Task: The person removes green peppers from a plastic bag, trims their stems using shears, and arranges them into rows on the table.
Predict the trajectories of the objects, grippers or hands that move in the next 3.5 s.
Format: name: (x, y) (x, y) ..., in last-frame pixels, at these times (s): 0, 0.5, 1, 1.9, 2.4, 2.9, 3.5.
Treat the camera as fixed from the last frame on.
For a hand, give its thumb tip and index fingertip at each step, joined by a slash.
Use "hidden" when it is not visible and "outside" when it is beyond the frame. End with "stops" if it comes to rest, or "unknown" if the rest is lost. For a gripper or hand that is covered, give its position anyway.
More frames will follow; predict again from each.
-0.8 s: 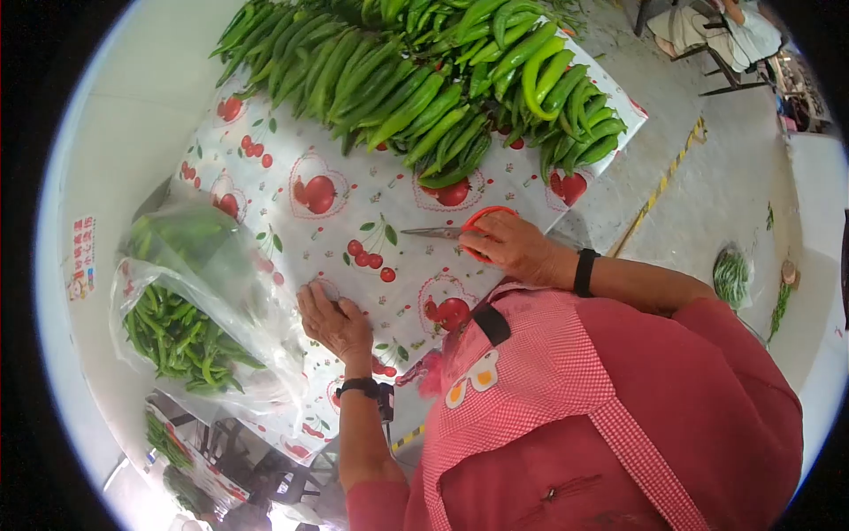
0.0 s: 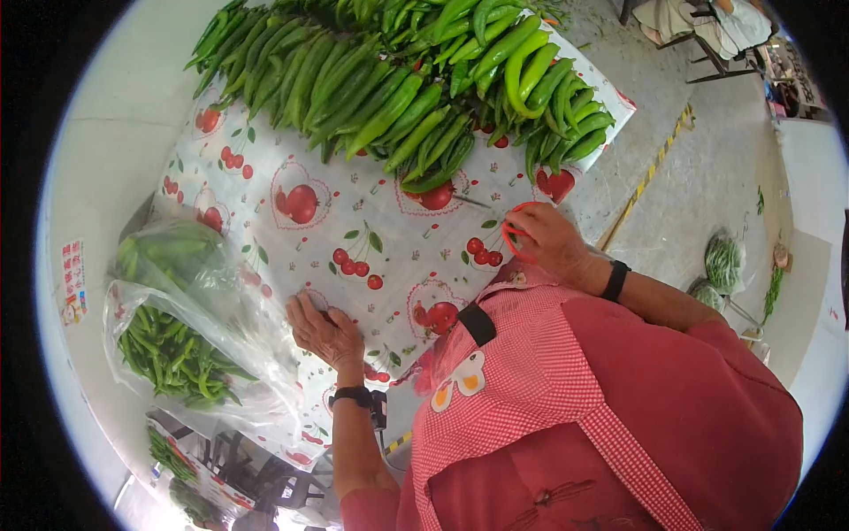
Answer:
red-handled shears: (503, 215) (420, 225) (442, 238) (416, 317) (432, 286) (434, 284) (476, 256)
right hand: (519, 240)/(508, 219) (444, 248)/(429, 224) (469, 264)/(450, 244) (445, 311)/(419, 304) (468, 295)/(440, 287) (472, 299)/(448, 291) (506, 268)/(487, 252)

